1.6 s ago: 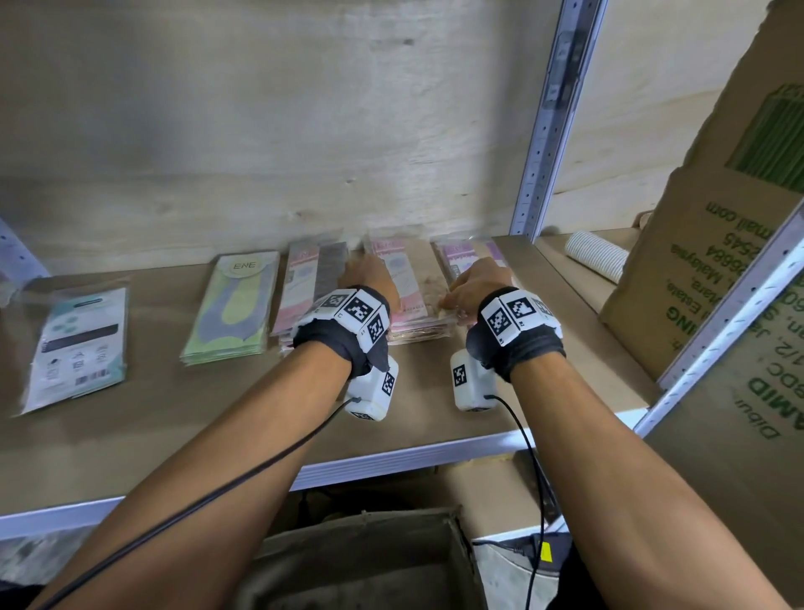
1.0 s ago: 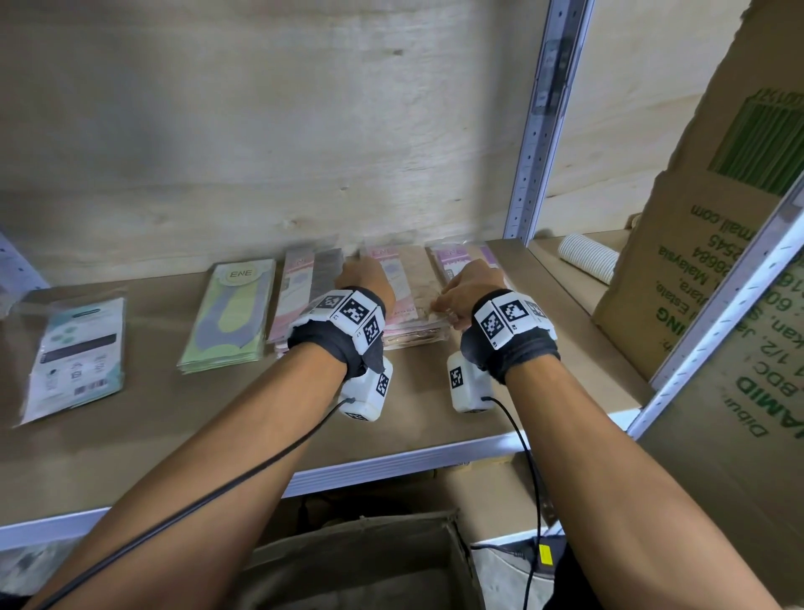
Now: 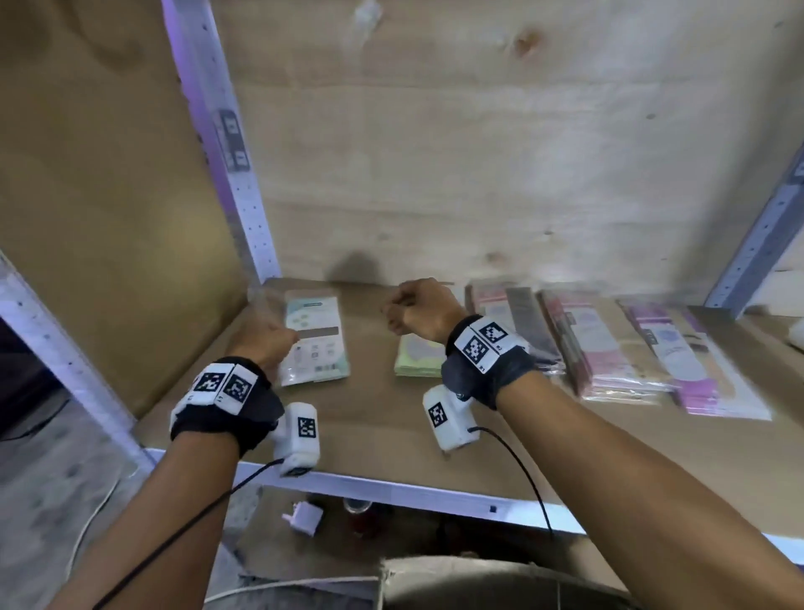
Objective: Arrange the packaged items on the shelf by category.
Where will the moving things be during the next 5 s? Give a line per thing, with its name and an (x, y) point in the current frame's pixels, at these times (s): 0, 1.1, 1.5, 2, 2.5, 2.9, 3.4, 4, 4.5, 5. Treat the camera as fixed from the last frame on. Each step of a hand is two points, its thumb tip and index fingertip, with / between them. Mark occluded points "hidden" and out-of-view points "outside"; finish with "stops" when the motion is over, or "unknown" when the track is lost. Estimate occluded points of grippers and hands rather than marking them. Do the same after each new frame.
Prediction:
blue-label fishnet stocking packet: (313, 337) (401, 293) (532, 347) (553, 381) (553, 380) (568, 389) (553, 384) (582, 321) (564, 327) (560, 329)
left hand: (293, 334)/(293, 337) (383, 260)/(391, 297) (488, 318)/(489, 319) (481, 290)/(483, 308) (493, 299)/(506, 325) (495, 282)/(483, 323) (486, 306)/(509, 334) (572, 365)/(571, 369) (553, 385)/(545, 380) (540, 381)/(538, 376)
right hand: (390, 316)/(385, 319) (446, 332)/(435, 311) (589, 339)/(587, 331) (616, 389)/(602, 367) (618, 394)/(599, 382) (630, 399)/(612, 387) (618, 398)/(598, 387) (610, 358)/(615, 339) (591, 392)/(584, 367) (588, 384)/(574, 369)

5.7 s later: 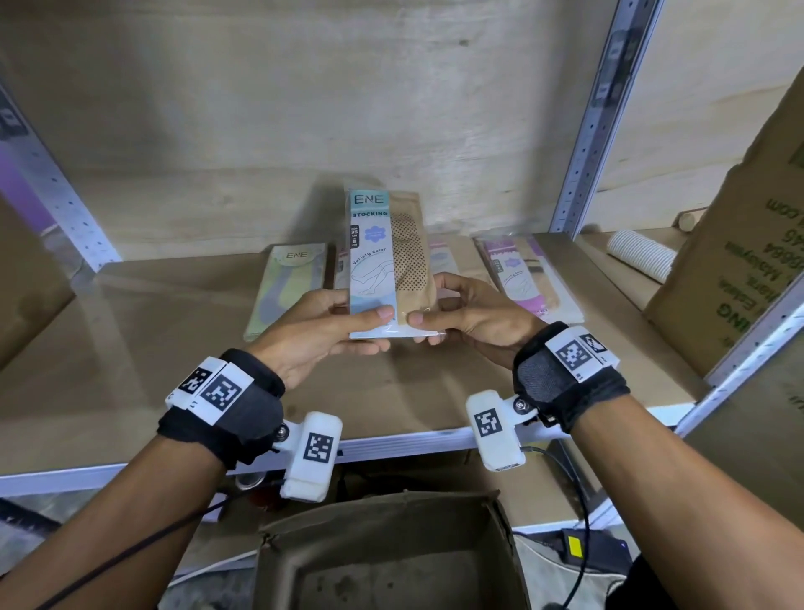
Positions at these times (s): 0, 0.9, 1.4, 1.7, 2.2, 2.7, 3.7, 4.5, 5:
blue-label fishnet stocking packet: (389, 262) (503, 223) (539, 265) (539, 269) (543, 275) (525, 274) stops
left hand: (391, 311)/(395, 303) (490, 269)/(489, 261) (533, 285)/(508, 264) (531, 299)/(509, 277) (523, 284)/(510, 269) (422, 230)/(411, 238) (256, 297)/(247, 302) (268, 302)/(265, 293) (265, 307)/(263, 298)
right hand: (415, 325)/(418, 305) (529, 264)/(538, 257) (564, 285)/(572, 280) (562, 295)/(574, 290) (560, 302)/(574, 294) (536, 251)/(533, 252) (274, 276)/(288, 273) (297, 281)/(304, 282) (291, 283)/(311, 266)

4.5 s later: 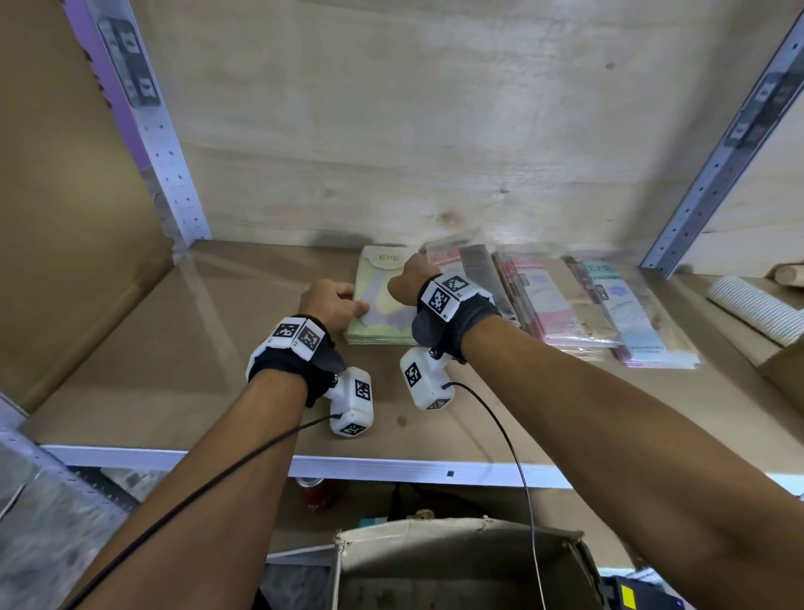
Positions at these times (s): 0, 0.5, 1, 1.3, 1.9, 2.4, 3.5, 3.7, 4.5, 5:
stack of green sock packets: (383, 296) (382, 296) (347, 291) (347, 289) (339, 285) stops
stack of pink and black stocking packets: (475, 272) (475, 272) (475, 272) (475, 272) (475, 272) (470, 298) (449, 291) stops
stack of pink and beige stocking packets: (555, 299) (555, 299) (555, 299) (555, 299) (555, 299) (555, 299) (555, 299) (555, 299) (579, 305) (591, 310)
left hand: (367, 303)/(361, 293) (363, 307)/(359, 297) (328, 306)/(326, 296) (328, 302)/(320, 290) (438, 257)/(426, 250) (464, 299)/(454, 295) (442, 301)/(422, 294) (446, 272)/(420, 254) (560, 296)/(531, 300) (546, 314)/(524, 314)
right hand: (400, 286)/(407, 288) (393, 287)/(409, 272) (358, 283)/(372, 279) (354, 278)/(377, 267) (500, 265)/(502, 245) (479, 297)/(487, 298) (454, 295)/(462, 297) (479, 275)/(493, 260) (587, 308)/(585, 313) (578, 328)/(571, 324)

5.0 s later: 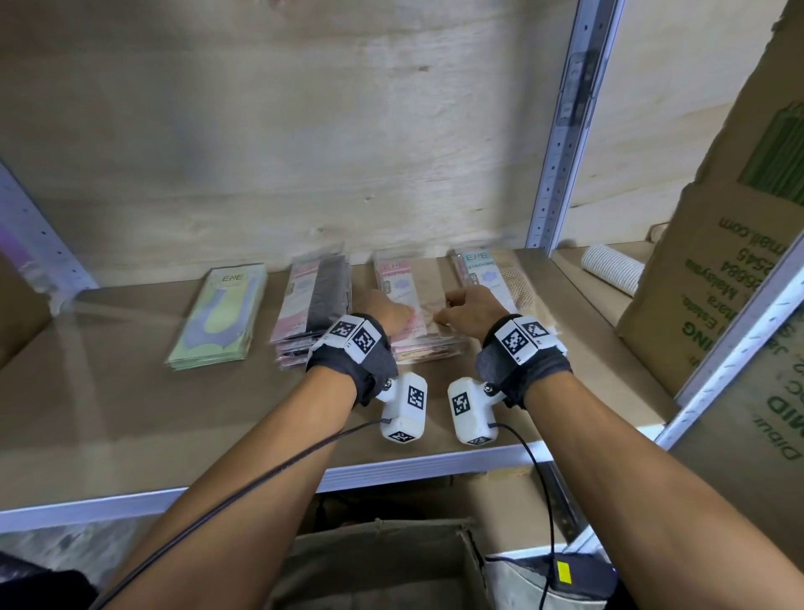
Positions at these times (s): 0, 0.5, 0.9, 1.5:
stack of pink and beige stocking packets: (418, 303) (420, 284) stops
left hand: (411, 311)/(397, 314) (410, 286)/(394, 285) (496, 258)/(483, 270) (505, 283)/(485, 282)
right hand: (441, 319)/(440, 316) (440, 287)/(453, 276) (535, 273)/(526, 268) (530, 304)/(526, 307)

